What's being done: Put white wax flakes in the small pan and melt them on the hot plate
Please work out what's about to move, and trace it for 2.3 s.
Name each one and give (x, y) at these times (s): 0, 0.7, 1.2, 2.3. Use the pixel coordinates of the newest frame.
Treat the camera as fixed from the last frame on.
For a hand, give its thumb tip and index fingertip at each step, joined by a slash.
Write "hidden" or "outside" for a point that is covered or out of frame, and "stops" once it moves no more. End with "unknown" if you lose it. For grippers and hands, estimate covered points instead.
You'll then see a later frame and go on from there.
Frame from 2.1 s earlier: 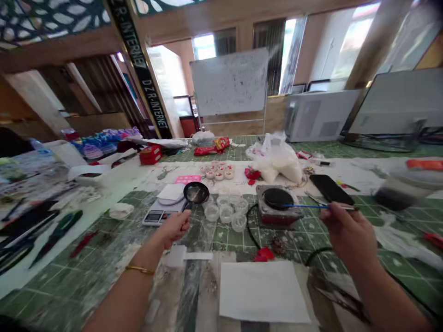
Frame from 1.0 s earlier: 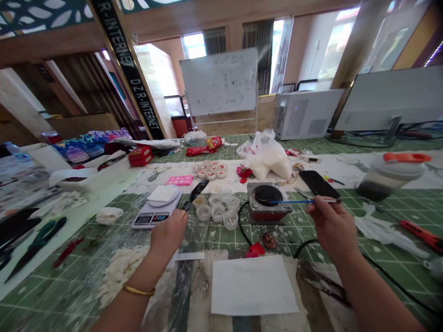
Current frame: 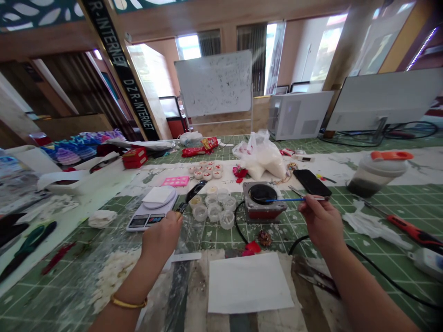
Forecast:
small black pan with wooden handle: (195, 192) (198, 193) (200, 194) (184, 195)
blue paintbrush: (294, 200) (267, 248) (271, 270) (271, 270)
crumpled white tissue: (370, 227) (370, 227) (357, 219) (345, 202)
right hand: (308, 197)/(309, 198) (285, 265)/(270, 260) (362, 226)/(358, 219) (346, 198)/(348, 200)

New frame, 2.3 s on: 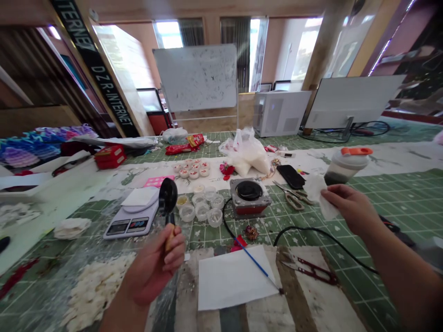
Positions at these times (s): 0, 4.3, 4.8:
crumpled white tissue: (320, 195) (238, 192) (235, 182)
right hand: (322, 191)/(324, 192) (246, 192)/(243, 192) (245, 187)/(243, 186)

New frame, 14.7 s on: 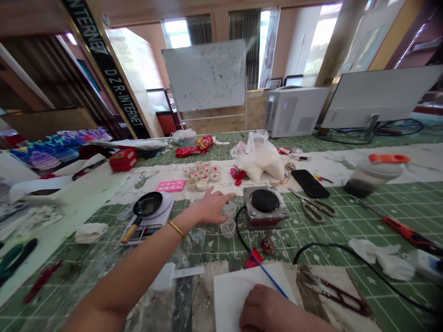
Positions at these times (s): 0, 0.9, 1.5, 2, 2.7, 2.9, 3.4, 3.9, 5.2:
white plastic spatula: (174, 274) (174, 274) (174, 274) (170, 276) (147, 268) (144, 271) (141, 274) (139, 223) (159, 229)
scoop of white wax flakes: hidden hidden (140, 283) (140, 283) (136, 275) (134, 276) (131, 278) (133, 224) (143, 209)
left hand: (226, 218)/(236, 195) (193, 208)/(195, 200) (88, 274)/(90, 275) unknown
right hand: outside outside (238, 324)/(229, 323) (191, 277)/(189, 278) (159, 258)/(159, 263) (153, 265)/(155, 272) (149, 265)/(151, 273) (149, 217)/(153, 223) (171, 228)/(178, 236)

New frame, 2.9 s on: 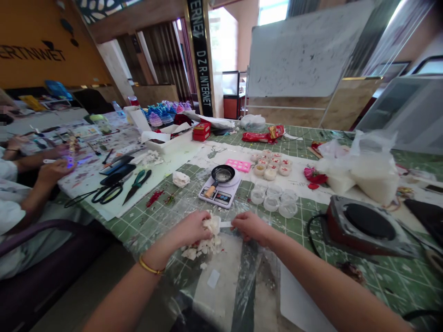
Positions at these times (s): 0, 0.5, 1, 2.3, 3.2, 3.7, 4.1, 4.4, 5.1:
small black pan with wooden handle: (223, 174) (223, 174) (223, 174) (223, 174) (223, 174) (223, 175) (222, 172) (208, 163) (209, 163)
white plastic spatula: (220, 224) (224, 225) (229, 185) (246, 197) (260, 227) (238, 211) (221, 206) (221, 197) (227, 205)
scoop of white wax flakes: (211, 224) (213, 224) (222, 184) (223, 175) (223, 175) (223, 176) (222, 172) (208, 164) (209, 164)
left hand: (212, 235)/(212, 221) (215, 232)/(217, 220) (223, 187)/(224, 181) (221, 169)/(219, 167) (210, 197)/(210, 195) (214, 184)/(210, 193) (214, 179)/(208, 190) (197, 176)/(191, 187) (195, 178)/(189, 191)
right hand: (233, 223)/(232, 230) (237, 223)/(237, 230) (244, 183)/(244, 190) (263, 200)/(263, 211) (282, 231)/(279, 242) (256, 227)/(254, 227) (237, 220)/(235, 218) (234, 208)/(232, 207) (246, 205)/(244, 204)

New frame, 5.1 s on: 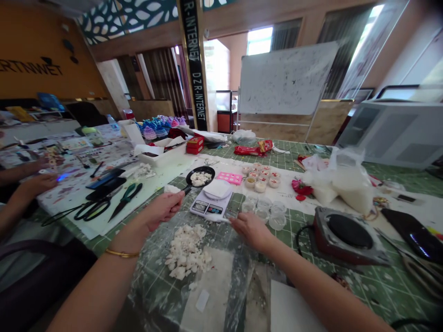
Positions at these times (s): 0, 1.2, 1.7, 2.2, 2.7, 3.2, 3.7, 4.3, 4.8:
small black pan with wooden handle: (200, 177) (334, 213) (370, 231) stops
white plastic spatula: (218, 219) (253, 260) stops
scoop of white wax flakes: (200, 178) (330, 214) (366, 230) stops
left hand: (186, 193)/(180, 205) (319, 227)/(302, 238) (371, 241)/(351, 256) (327, 329)/(322, 302) outside outside (407, 311)/(381, 292) (401, 307)/outside outside
right hand: (236, 218)/(235, 217) outside outside outside outside outside outside outside outside

